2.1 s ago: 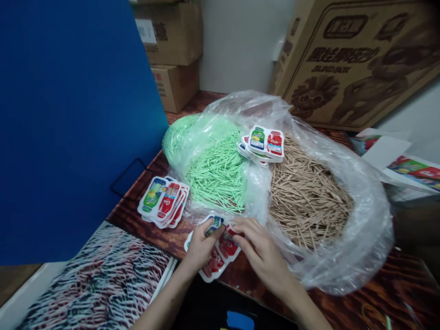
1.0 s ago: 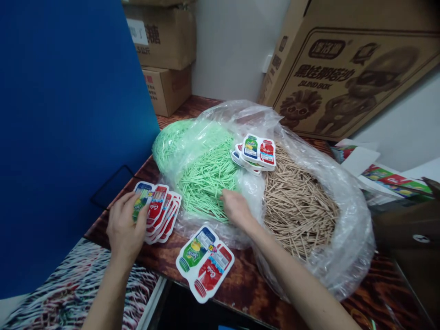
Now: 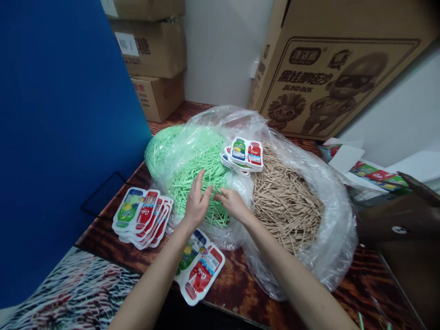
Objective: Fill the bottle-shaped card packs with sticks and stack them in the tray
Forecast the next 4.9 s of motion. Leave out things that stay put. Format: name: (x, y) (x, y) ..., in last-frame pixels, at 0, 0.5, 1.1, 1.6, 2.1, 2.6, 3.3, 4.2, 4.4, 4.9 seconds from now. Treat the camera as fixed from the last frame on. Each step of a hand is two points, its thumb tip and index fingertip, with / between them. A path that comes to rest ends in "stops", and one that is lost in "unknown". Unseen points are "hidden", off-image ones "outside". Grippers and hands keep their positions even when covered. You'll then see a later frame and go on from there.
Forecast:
green and red bottle-shaped pack: (199, 265) (199, 265) (199, 264) (199, 263) (195, 261) (199, 248) (221, 255) (227, 254) (230, 259) (232, 266)
bunch of green sticks: (216, 195) (224, 217) (230, 254) (229, 236) (226, 226) (219, 208) (222, 206) (227, 227) hidden hidden
left hand: (210, 187)/(206, 171) (207, 207)/(210, 198) (191, 243)/(188, 233) (191, 241)/(188, 243) (183, 239)/(191, 232) (184, 234)/(189, 230) (205, 233)/(210, 236) (213, 231)/(218, 230) (218, 231)/(224, 230) (227, 262)/(228, 267)
right hand: (216, 197)/(219, 201) (222, 216)/(221, 218) (226, 254)/(220, 259) (224, 237)/(218, 240) (221, 226)/(216, 230) (217, 210)/(213, 205) (225, 194)/(225, 196) (232, 233)/(224, 224) (235, 236)/(228, 231) (244, 260)/(245, 275)

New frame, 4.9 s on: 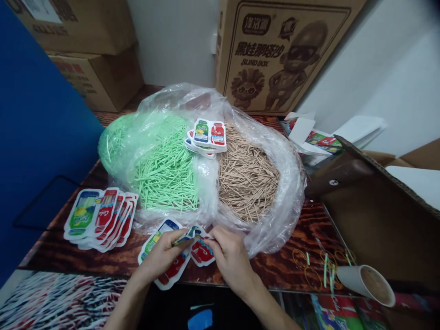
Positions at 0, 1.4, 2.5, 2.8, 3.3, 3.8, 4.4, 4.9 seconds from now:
green and red bottle-shaped pack: (196, 245) (207, 237) (207, 226) (214, 193) (211, 194) (197, 192) (202, 194) (211, 191)
bunch of brown sticks: hidden hidden (251, 193) (230, 208) (245, 207) (227, 203) (247, 196) (241, 198)
left hand: (192, 242)/(195, 246) (212, 236)/(213, 235) (212, 227)/(211, 224) (221, 197)/(221, 193) (215, 198)/(218, 194) (202, 192)/(205, 184) (208, 195)/(210, 192) (218, 191)/(218, 186)
right hand: (206, 237)/(208, 249) (224, 214)/(228, 207) (245, 181)/(247, 188) (229, 210)/(232, 216) (242, 203)/(246, 210) (229, 208)/(227, 207) (240, 191)/(244, 195) (232, 197)/(237, 199)

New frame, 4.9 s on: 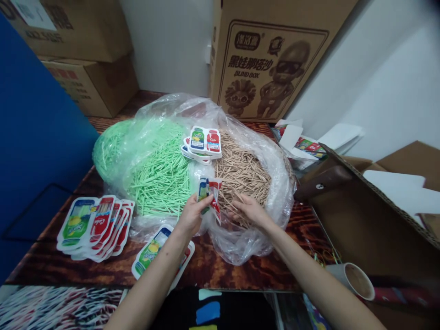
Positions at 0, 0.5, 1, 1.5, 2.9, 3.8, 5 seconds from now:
green and red bottle-shaped pack: (209, 197) (219, 218) (158, 225) (165, 228) (190, 247) (180, 230) (86, 222)
bunch of brown sticks: (237, 203) (222, 221) (203, 242) (205, 244) (196, 214) (186, 220) hidden
left hand: (216, 197)/(215, 192) (224, 217)/(223, 215) (161, 226)/(160, 219) (170, 227)/(167, 224) (189, 246)/(189, 246) (180, 231)/(181, 227) (80, 214)/(77, 219)
right hand: (229, 202)/(233, 204) (210, 234)/(213, 240) (195, 243)/(194, 248) (198, 244)/(194, 249) (198, 199)/(197, 206) (194, 223)/(187, 222) (176, 204)/(183, 197)

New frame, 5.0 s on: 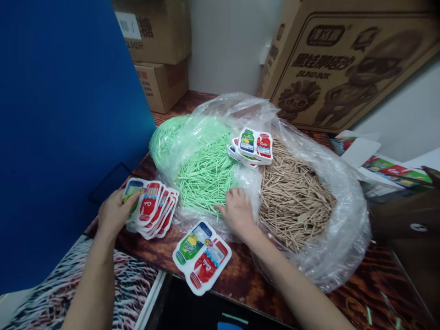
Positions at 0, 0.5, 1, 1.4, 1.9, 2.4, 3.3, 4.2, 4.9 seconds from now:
bunch of green sticks: hidden hidden (225, 188) (225, 187) (233, 190) (232, 204) (253, 236) (253, 237) (247, 245)
left hand: (140, 193)/(136, 197) (134, 195)/(121, 183) (195, 197)/(194, 190) (223, 185)/(218, 178) (223, 178)/(218, 167) (218, 195)/(219, 182) (230, 244)/(233, 244) (243, 209)/(248, 200) (238, 255)/(241, 227)
right hand: (219, 203)/(225, 198) (221, 201)/(219, 200) (221, 185)/(221, 188) (221, 191)/(225, 196) (230, 189)/(229, 193) (225, 208)/(227, 213) (245, 239)/(241, 241) (247, 237)/(243, 236) (243, 245)/(234, 243)

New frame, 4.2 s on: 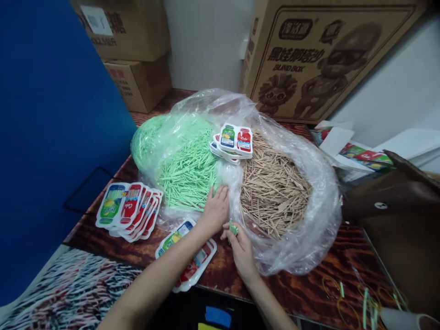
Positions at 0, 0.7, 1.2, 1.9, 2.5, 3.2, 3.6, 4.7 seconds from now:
green and red bottle-shaped pack: (186, 254) (186, 254) (185, 247) (174, 241) (213, 257) (219, 240) (227, 238) (230, 240)
bunch of green sticks: (234, 228) (229, 236) (228, 237) (228, 237) (235, 209) (221, 219) hidden hidden
left hand: (225, 202)/(231, 193) (218, 247)/(220, 220) (180, 232)/(175, 233) (165, 229)/(170, 224) (207, 238)/(213, 240) (210, 228)/(212, 225) (214, 226)/(216, 227) (233, 236)/(230, 239)
right hand: (228, 229)/(225, 228) (224, 237)/(216, 236) (222, 236)/(217, 242) (223, 236)/(218, 241) (238, 198)/(235, 200) (228, 230)/(221, 211) (232, 232)/(221, 225) (257, 225)/(251, 231)

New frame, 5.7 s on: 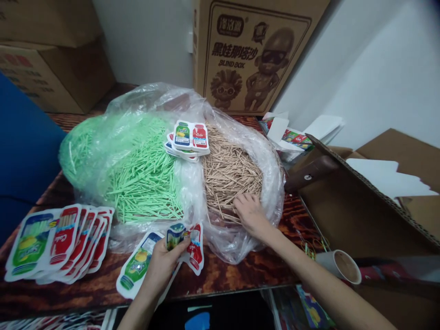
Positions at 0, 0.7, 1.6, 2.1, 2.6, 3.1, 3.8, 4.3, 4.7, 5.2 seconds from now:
green and red bottle-shaped pack: (186, 244) (187, 242) (189, 244) (186, 246) (177, 247) (175, 248) (156, 241) stops
bunch of brown sticks: hidden (236, 196) (221, 219) (227, 215) (230, 224) (241, 207) (200, 242) (198, 246) (199, 245) (208, 226)
left hand: (192, 239)/(191, 240) (193, 240)/(191, 238) (195, 240)/(194, 235) (191, 243)/(190, 239) (184, 245)/(182, 242) (181, 246)/(180, 242) (162, 239)/(159, 233) stops
right hand: (235, 208)/(234, 209) (232, 179)/(233, 184) (214, 218)/(213, 218) (224, 202)/(222, 199) (228, 211)/(225, 206) (238, 198)/(237, 195) (195, 241)/(197, 221) (191, 246)/(185, 250) (191, 243)/(185, 247) (199, 225)/(192, 228)

